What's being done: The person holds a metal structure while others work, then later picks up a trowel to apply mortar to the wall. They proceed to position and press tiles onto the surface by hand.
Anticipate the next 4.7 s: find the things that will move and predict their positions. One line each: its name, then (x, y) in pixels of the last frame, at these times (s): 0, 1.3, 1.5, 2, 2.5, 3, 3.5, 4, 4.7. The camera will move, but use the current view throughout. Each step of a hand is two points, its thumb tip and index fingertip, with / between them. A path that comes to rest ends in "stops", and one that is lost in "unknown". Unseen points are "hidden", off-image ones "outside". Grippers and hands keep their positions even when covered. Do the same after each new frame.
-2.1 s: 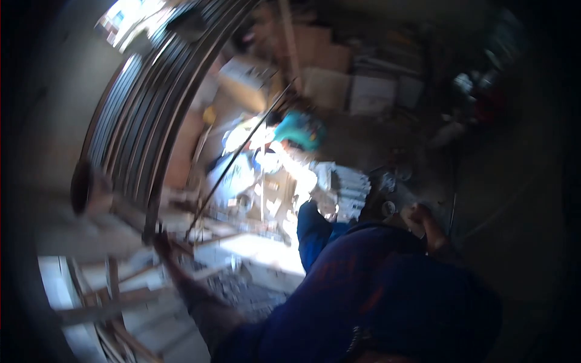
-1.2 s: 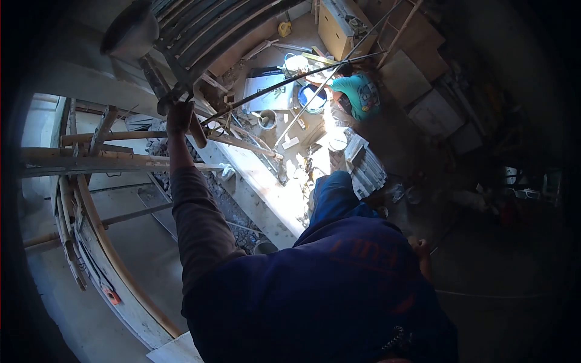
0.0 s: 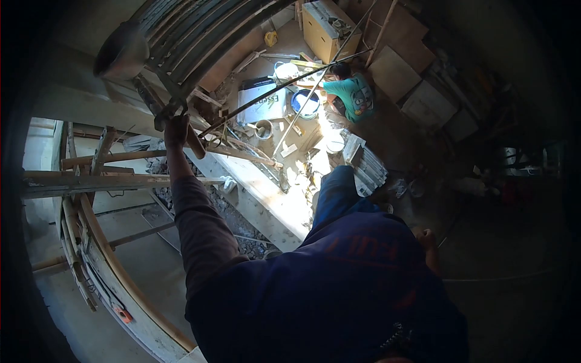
left hand: (185, 117)/(184, 120) (187, 118)/(185, 119) (187, 118)/(185, 119) (185, 119)/(186, 117) (187, 117)/(185, 119) (187, 117)/(185, 118) (183, 126)/(184, 116) (186, 116)/(179, 105) (187, 120)/(182, 110)

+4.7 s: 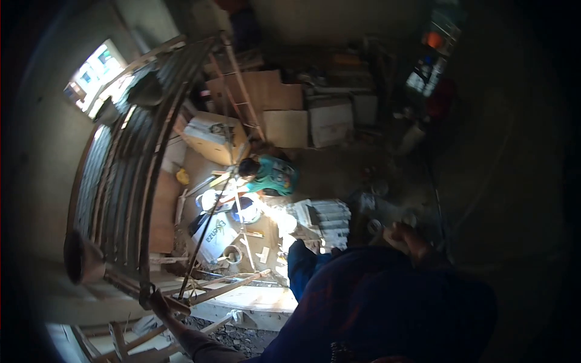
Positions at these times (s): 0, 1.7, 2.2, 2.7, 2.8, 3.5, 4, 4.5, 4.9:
left hand: (160, 293)/(152, 288) (158, 291)/(160, 296) (158, 290)/(153, 289) (160, 291)/(155, 292) (160, 291)/(155, 292) (156, 289)/(156, 289) (157, 286)/(154, 285) (156, 281)/(154, 281) (155, 286)/(155, 287)

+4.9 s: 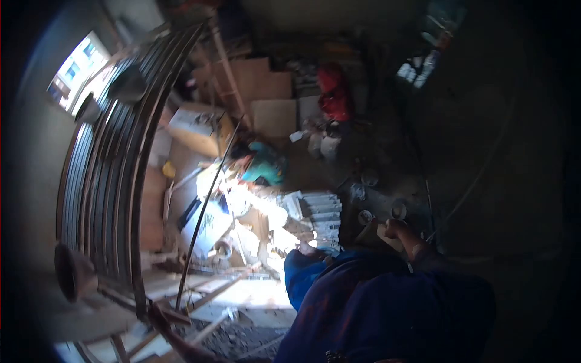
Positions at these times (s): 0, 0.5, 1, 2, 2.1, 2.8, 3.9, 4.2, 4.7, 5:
right hand: (385, 234)/(388, 226) (379, 223)/(383, 215) (385, 229)/(387, 218) (395, 233)/(399, 226) stops

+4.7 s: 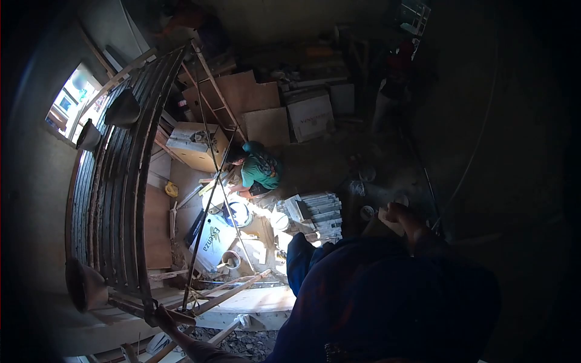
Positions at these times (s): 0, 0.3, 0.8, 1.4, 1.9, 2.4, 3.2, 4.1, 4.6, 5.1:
wooden plastering float: (387, 222) (385, 222) (383, 222) (381, 220) (381, 221) (381, 221) (379, 219) (379, 220) (368, 214) (327, 214)
right hand: (386, 216)/(390, 210) (384, 217)/(387, 209) (380, 215)/(385, 208) (379, 212)/(383, 208) (379, 214)/(383, 209) (380, 214)/(383, 207) (378, 212)/(383, 205) (378, 212)/(382, 206) (364, 208)/(367, 202) (326, 219)/(319, 207)

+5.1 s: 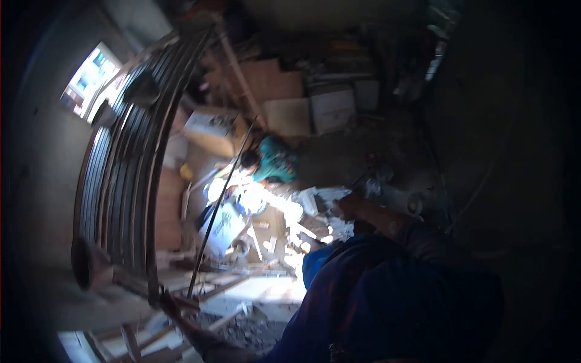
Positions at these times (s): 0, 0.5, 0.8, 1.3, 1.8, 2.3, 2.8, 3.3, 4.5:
wooden plastering float: (346, 212) (329, 218) (330, 214) (407, 233) (386, 213) (395, 224) (390, 223) (384, 218) (384, 219)
right hand: (344, 218)/(338, 204) (332, 220)/(312, 210) (330, 216)/(316, 204) (403, 226)/(405, 224) (384, 211)/(383, 201) (392, 220)/(393, 211) (386, 220)/(387, 211) (382, 216)/(381, 205) (382, 216)/(383, 207)

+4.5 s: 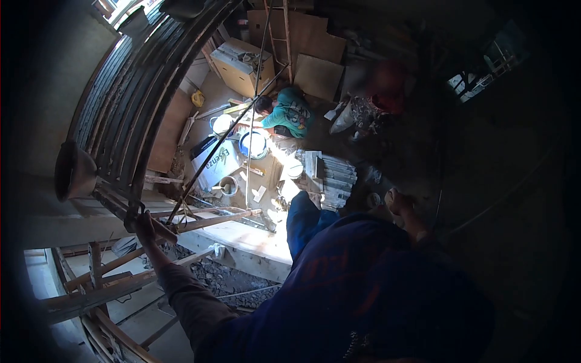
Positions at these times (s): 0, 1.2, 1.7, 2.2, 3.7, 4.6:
wooden plastering float: (390, 205) (517, 194) (491, 101) hidden (402, 206) (391, 189)
left hand: (146, 212)/(147, 216) (147, 212)/(144, 212) (149, 214)/(143, 210) (148, 212)/(145, 213) (149, 213)/(140, 205) (146, 215)/(147, 215)
right hand: (390, 201)/(393, 193) (528, 184)/(534, 190) (501, 91)/(510, 94) (216, 91)/(188, 70) (403, 198)/(407, 191) (388, 189)/(392, 180)

